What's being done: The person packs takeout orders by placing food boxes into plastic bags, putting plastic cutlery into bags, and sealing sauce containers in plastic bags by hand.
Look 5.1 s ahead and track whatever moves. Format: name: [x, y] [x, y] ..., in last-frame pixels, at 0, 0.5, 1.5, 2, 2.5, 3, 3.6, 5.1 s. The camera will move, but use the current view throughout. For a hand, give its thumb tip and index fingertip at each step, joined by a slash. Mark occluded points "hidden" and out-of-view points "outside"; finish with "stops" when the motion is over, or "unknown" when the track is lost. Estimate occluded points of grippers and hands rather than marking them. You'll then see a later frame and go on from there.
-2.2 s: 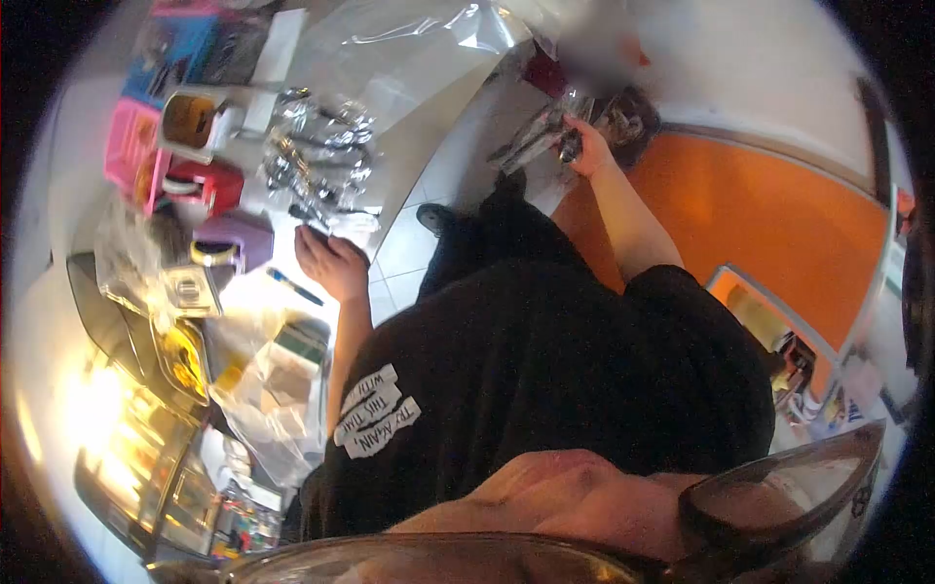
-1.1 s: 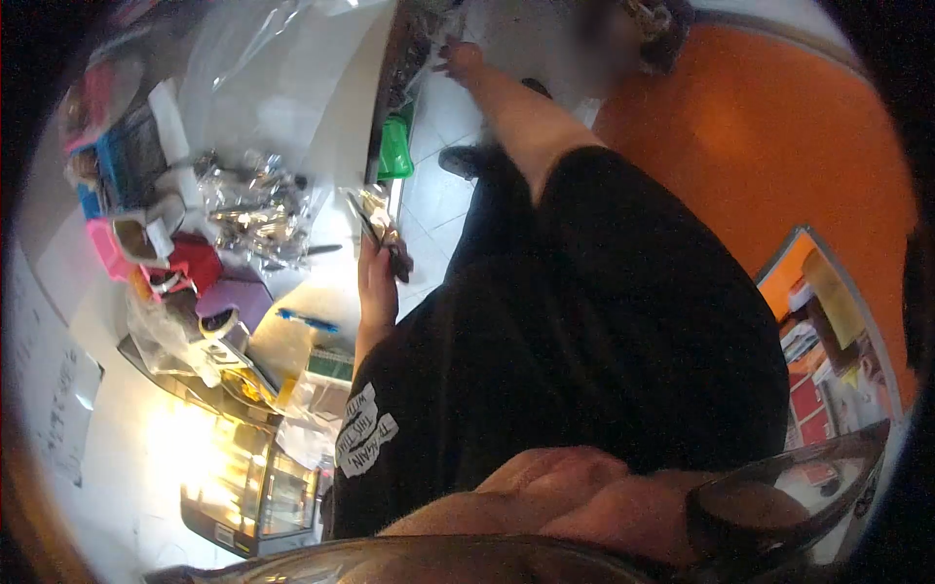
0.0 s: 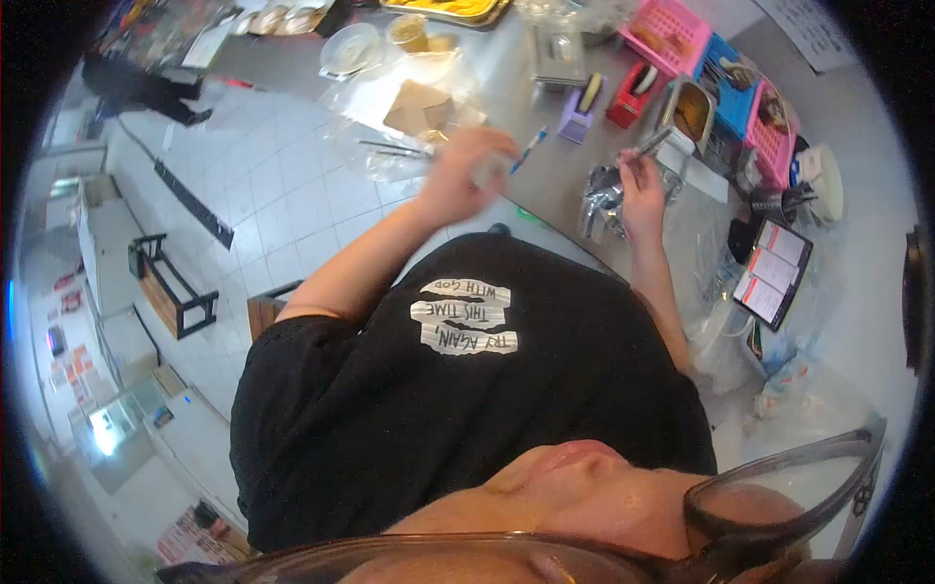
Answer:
pile of wrapped black plastic cutlery: [614, 200] [614, 200] [614, 200] [614, 200] [614, 200] [620, 186] [728, 229] [568, 207]
wrapped black cutlery set: [489, 172] [358, 130] hidden hidden hidden hidden hidden hidden
large clear plastic bag: hidden hidden [835, 362] [731, 243] [605, 246] [534, 222] [623, 208] [569, 210]
left hand: [496, 169]/[500, 141] [334, 104]/[340, 105] [769, 281]/[802, 235] [712, 189]/[721, 203] [539, 203]/[540, 209] [487, 195]/[495, 174] [568, 169]/[590, 137] [521, 181]/[530, 162]
right hand: [621, 165]/[622, 152] [407, 162]/[415, 151] [850, 394]/[850, 381] [798, 340]/[796, 330] [683, 280]/[676, 279] [617, 188]/[668, 186] [723, 222]/[748, 218] [662, 181]/[673, 176]

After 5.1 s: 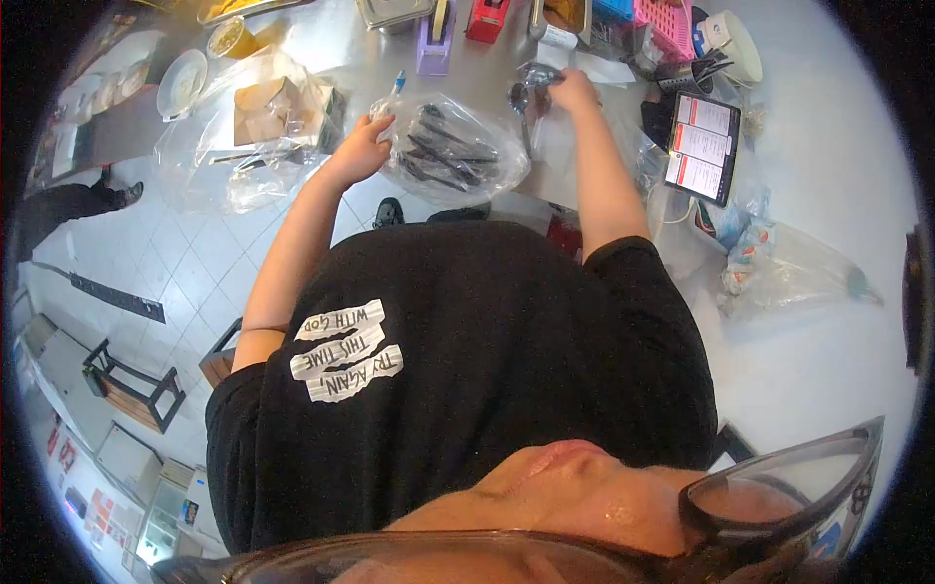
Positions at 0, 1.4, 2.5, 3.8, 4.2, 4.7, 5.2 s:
pile of wrapped black plastic cutlery: [450, 149] [427, 147] [626, 153] stops
large clear plastic bag: [456, 149] [455, 146] [625, 150] stops
left hand: [388, 141]/[393, 117] [390, 151]/[390, 114] [171, 171]/[132, 169] [160, 138]/[169, 115] [289, 54]/[315, 6] [591, 128]/[612, 100] [591, 118]/[605, 94]
right hand: [551, 85]/[561, 76] [428, 163]/[444, 123] [515, 139]/[508, 133] [293, 131]/[289, 98] [693, 259]/[693, 259] [736, 201]/[740, 201] [765, 198]/[764, 200]

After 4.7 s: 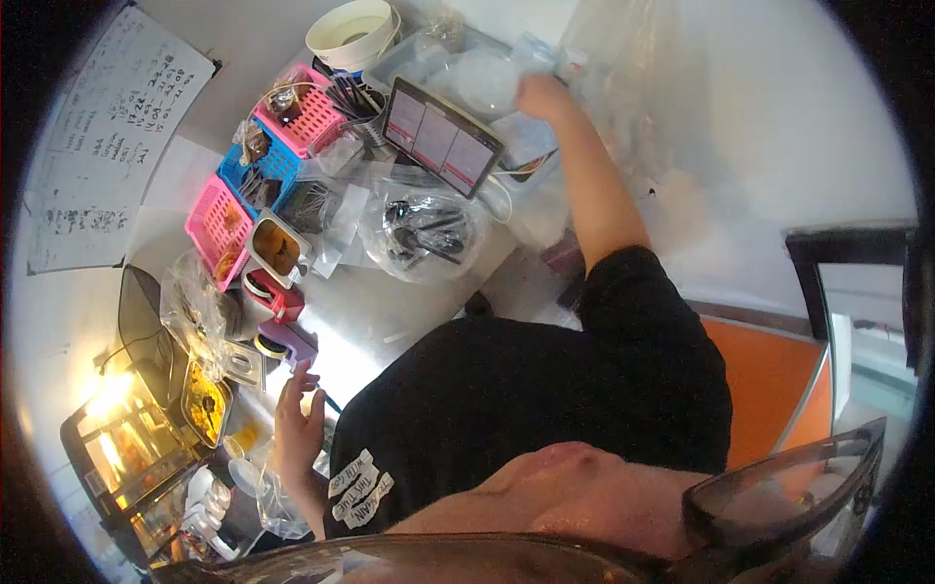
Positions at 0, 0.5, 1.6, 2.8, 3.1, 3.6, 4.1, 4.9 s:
pack of small plastic bags: [538, 61] [532, 55] [541, 61] [549, 58] [508, 106] [475, 129] [401, 263] [423, 392]
left hand: [318, 394]/[305, 361] [318, 377]/[307, 348] [330, 397]/[317, 368] [419, 166]/[460, 165] [517, 109]/[516, 103] [518, 207]/[522, 158] [438, 314]/[440, 251] [426, 385]/[439, 321]
right hand: [511, 109]/[518, 96] [527, 49]/[532, 48] [538, 48]/[547, 50] [552, 66]/[560, 57] [534, 172]/[532, 139] [521, 172]/[515, 107] [439, 249]/[394, 133] [474, 334]/[477, 327]

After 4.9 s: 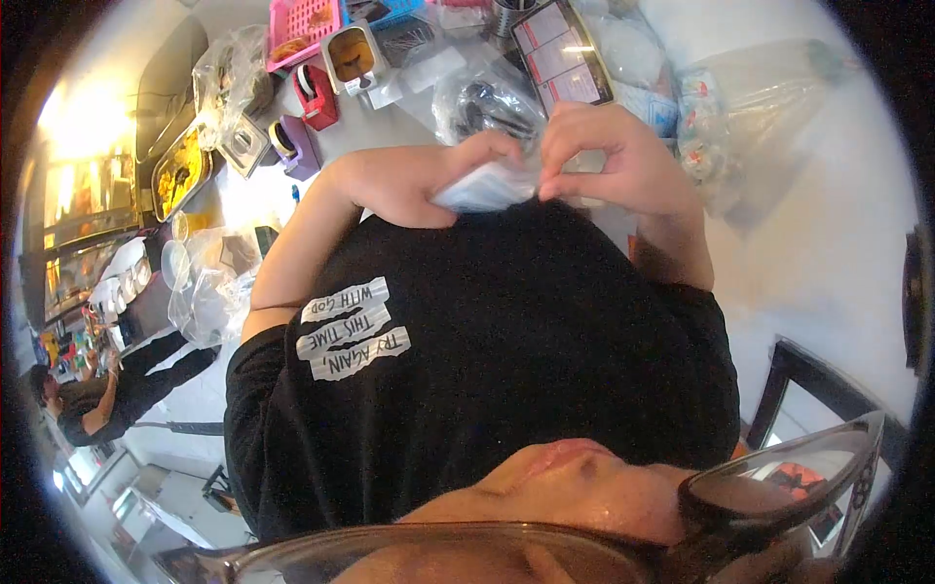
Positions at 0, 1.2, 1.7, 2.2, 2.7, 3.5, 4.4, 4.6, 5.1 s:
pack of small plastic bags: [489, 185] [642, 77] hidden hidden hidden hidden hidden hidden hidden
small clear plastic bag: hidden [548, 147] [219, 158] [189, 321] [185, 293] [206, 296] [285, 280] [281, 273] [299, 267]
left hand: [453, 213]/[513, 160] [467, 132]/[499, 136] [247, 180]/[247, 164] [167, 313]/[173, 307] [174, 298]/[181, 297] [198, 301]/[194, 292] [263, 290]/[265, 271] [260, 280]/[256, 268] [272, 282]/[276, 254]
right hand: [553, 180]/[557, 177] [569, 103]/[570, 92] [236, 174]/[239, 158] [177, 297]/[177, 285] [189, 285]/[194, 289] [217, 294]/[217, 288] [308, 277]/[322, 272] [299, 270]/[306, 261] [311, 245]/[322, 243]

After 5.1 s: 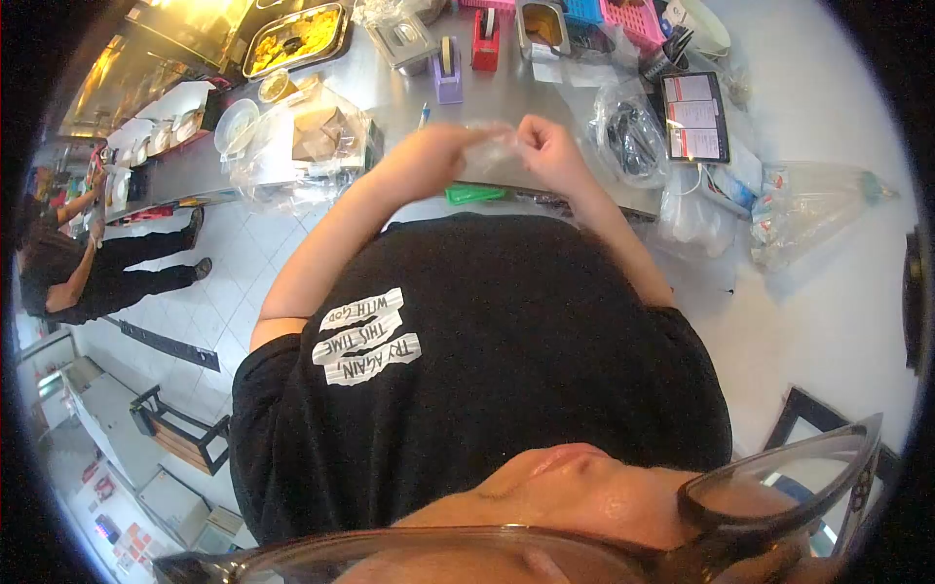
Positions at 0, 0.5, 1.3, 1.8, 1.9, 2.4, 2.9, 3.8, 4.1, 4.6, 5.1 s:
small clear plastic bag: [494, 150] [471, 96] [473, 118] [443, 130] [422, 128] [379, 122] [233, 109] [243, 121] [249, 132] [252, 137] [239, 120]
plastic cup of yellow sauce: [278, 89] [278, 89] [278, 89] [278, 89] [278, 89] [278, 89] [264, 86] [235, 81] [241, 115] [263, 127] [249, 120]
left hand: [461, 146]/[492, 120] [470, 124]/[451, 110] [442, 128]/[445, 103] [444, 131]/[453, 120] [439, 137]/[448, 117] [337, 129]/[335, 116] [201, 125]/[196, 128] [233, 117]/[240, 127] [235, 126]/[244, 124] [245, 133]/[251, 130] [231, 140]/[231, 114]
right hand: [510, 139]/[523, 143] [504, 115]/[499, 111] [519, 123]/[520, 120] [458, 132]/[453, 111] [451, 134]/[448, 120] [424, 111]/[447, 120] [250, 77]/[261, 71] [222, 68]/[231, 66] [229, 107]/[244, 99] [249, 129]/[263, 113] [241, 109]/[250, 107]

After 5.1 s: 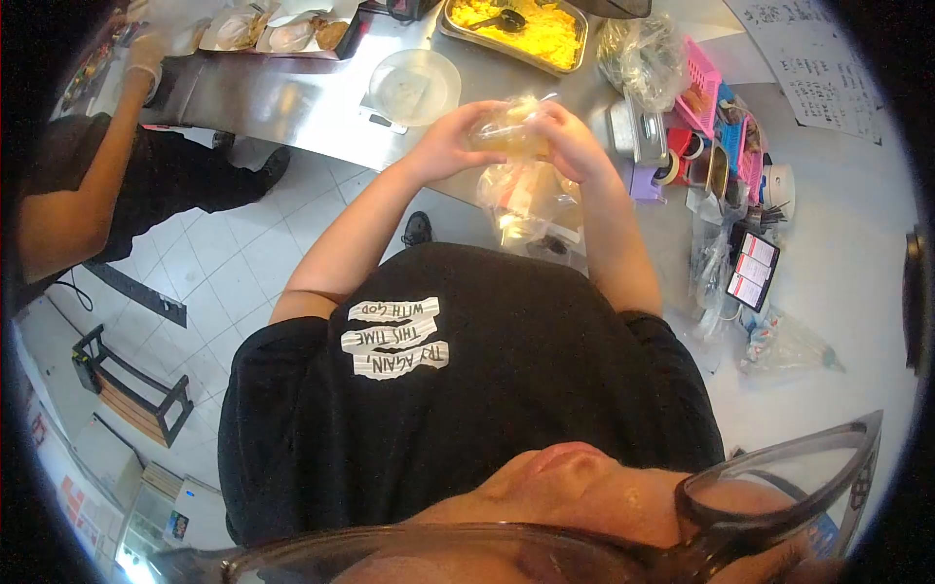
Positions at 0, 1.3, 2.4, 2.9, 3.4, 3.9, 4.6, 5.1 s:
small clear plastic bag: [511, 128] [484, 137] [479, 138] [475, 131] [486, 136] [705, 237] [685, 245] [685, 245]
plastic cup of yellow sauce: [511, 131] [481, 141] [479, 145] [475, 140] [483, 143] [696, 235] [679, 242] [679, 242]
clear bag of takeout food boxes: [532, 204] [532, 204] [532, 204] [532, 204] [532, 204] [532, 204] [556, 204] [559, 203]
left hand: [498, 155]/[495, 105] [464, 118]/[459, 116] [485, 110]/[477, 107] [460, 109]/[449, 111] [484, 101]/[482, 103] [739, 243]/[733, 242] [553, 257]/[541, 248] [585, 242]/[579, 238]
right hand: [529, 120]/[525, 118] [525, 138]/[537, 137] [483, 103]/[486, 110] [502, 130]/[508, 134] [521, 145]/[528, 147] [754, 241]/[740, 239] [632, 259]/[643, 248] [596, 245]/[608, 238]

